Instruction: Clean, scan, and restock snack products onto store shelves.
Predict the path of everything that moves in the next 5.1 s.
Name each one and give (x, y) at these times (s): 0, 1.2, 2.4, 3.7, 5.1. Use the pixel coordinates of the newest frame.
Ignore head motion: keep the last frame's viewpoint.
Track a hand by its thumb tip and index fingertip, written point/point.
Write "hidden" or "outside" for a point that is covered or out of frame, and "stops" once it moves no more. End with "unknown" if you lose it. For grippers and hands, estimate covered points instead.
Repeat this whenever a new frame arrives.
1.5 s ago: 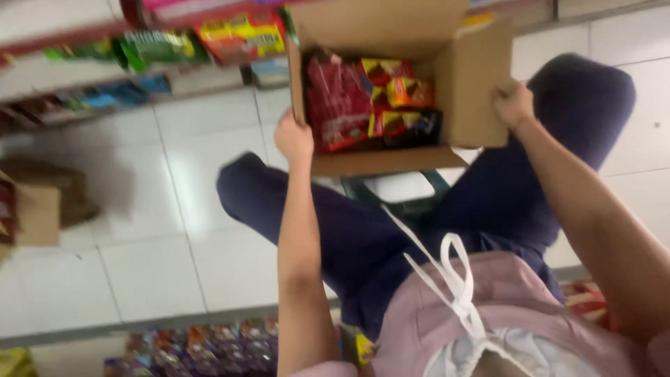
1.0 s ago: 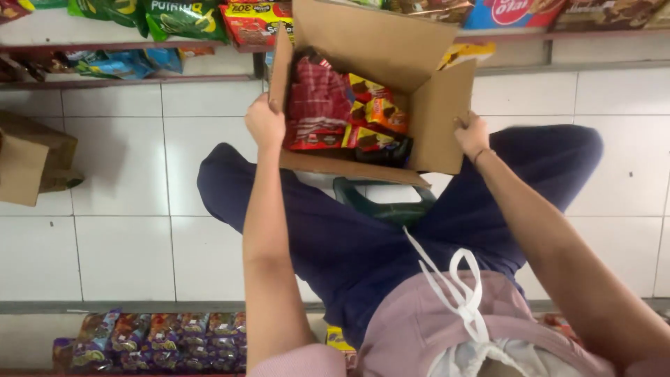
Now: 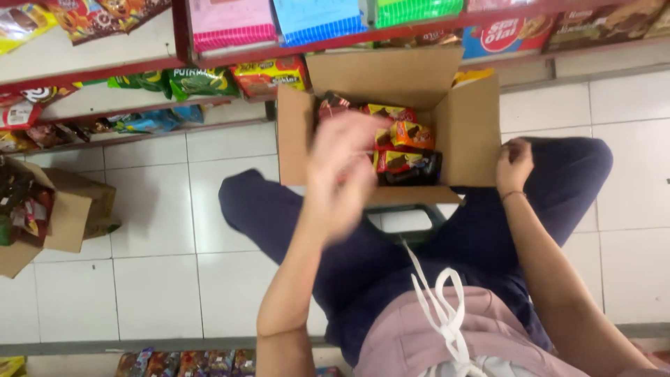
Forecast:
red plaid cloth: (333, 107) (347, 129) (308, 128) (324, 149) (324, 149)
blue cloth: hidden hidden (359, 123) (351, 183) (351, 183)
orange Better biscuit pack: (412, 135) (412, 135) (412, 135) (417, 144) outside
left hand: (368, 173)/(375, 136) (358, 160)/(351, 126) (325, 151)/(308, 123) (396, 163)/(379, 122) outside
right hand: (501, 145)/(508, 140) (478, 144)/(482, 131) (376, 136)/(376, 124) (434, 122)/(450, 113) outside

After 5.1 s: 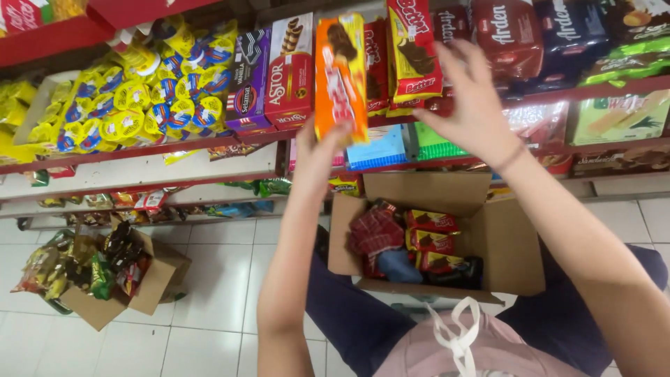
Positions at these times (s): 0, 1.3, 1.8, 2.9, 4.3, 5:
orange Better biscuit pack: (341, 79) (327, 57) (328, 52) (331, 62) hidden (342, 82)
left hand: (345, 125)/(334, 105) (342, 88)/(316, 74) (339, 87)/(313, 65) (334, 110)/(320, 82) (361, 164)/(340, 140) (428, 240)/(423, 238)
right hand: (421, 110)/(442, 42) (403, 106)/(406, 55) (402, 105)/(412, 52) (354, 97)/(354, 65) (472, 164)/(489, 151) (474, 279)/(476, 265)

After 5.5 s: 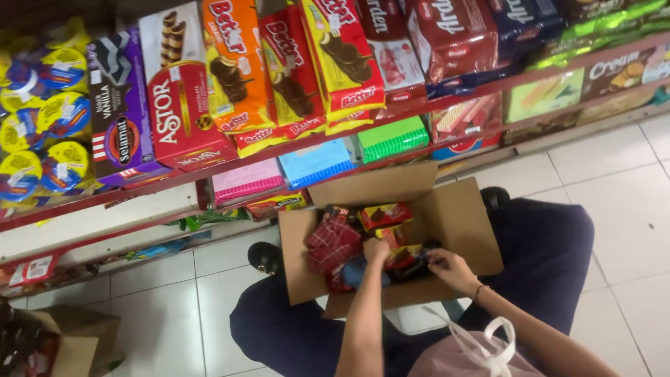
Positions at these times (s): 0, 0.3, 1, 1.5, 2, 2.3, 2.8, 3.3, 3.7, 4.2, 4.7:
red and yellow Better biscuit pack: (390, 238) (404, 249) (477, 360) hidden outside outside outside outside (262, 117) (276, 72) (277, 87)
left hand: (384, 238)/(381, 241) (381, 257)/(382, 252) (406, 305)/(377, 269) (314, 318)/(255, 263) (322, 332)/(289, 267) (375, 330)/(328, 287) (328, 334)/(296, 296) (327, 264)/(281, 236) (275, 92)/(244, 80) (260, 61)/(253, 68) (299, 151)/(252, 78)
right hand: (430, 267)/(428, 254) (419, 249)/(411, 259) (416, 243)/(424, 196) (480, 201)/(399, 188) (406, 304)/(357, 236) (377, 298)/(352, 220) (418, 212)/(380, 153) (359, 289)/(358, 246) (336, 78)/(353, 23) (319, 89)/(304, 51) (319, 124)/(310, 71)

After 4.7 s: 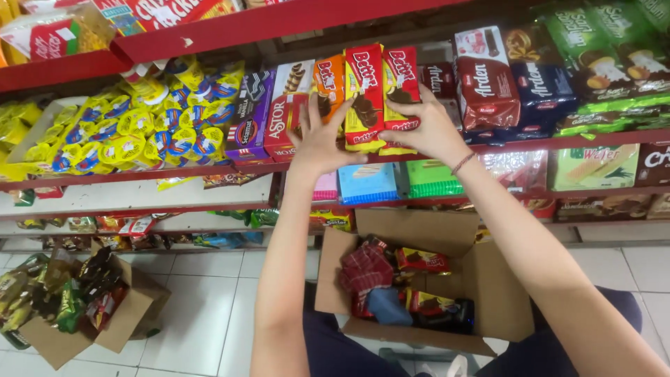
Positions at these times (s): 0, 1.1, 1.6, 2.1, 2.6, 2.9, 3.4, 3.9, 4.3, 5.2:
red plaid cloth: (366, 268) (366, 268) (371, 259) (402, 269) (467, 283) (460, 279) (448, 279) (434, 279) (421, 279) (421, 279)
blue cloth: (387, 307) (387, 307) (387, 307) (446, 278) (478, 262) (478, 266) (444, 274) stops
red and yellow Better biscuit pack: (363, 94) hidden hidden hidden (365, 124) (365, 124) (365, 124) (365, 124) (365, 124) hidden
red and yellow Better biscuit pack: (423, 261) (423, 261) (423, 261) (423, 261) (439, 264) (425, 267) (401, 266) (414, 150) (426, 92) hidden
right hand: (385, 140)/(389, 102) (403, 170)/(408, 151) (424, 287)/(430, 272) (412, 274)/(418, 263) (468, 296)/(481, 272) (461, 291)/(473, 265) (420, 277)/(419, 258) (429, 169)/(421, 145) (445, 69)/(433, 70) unknown

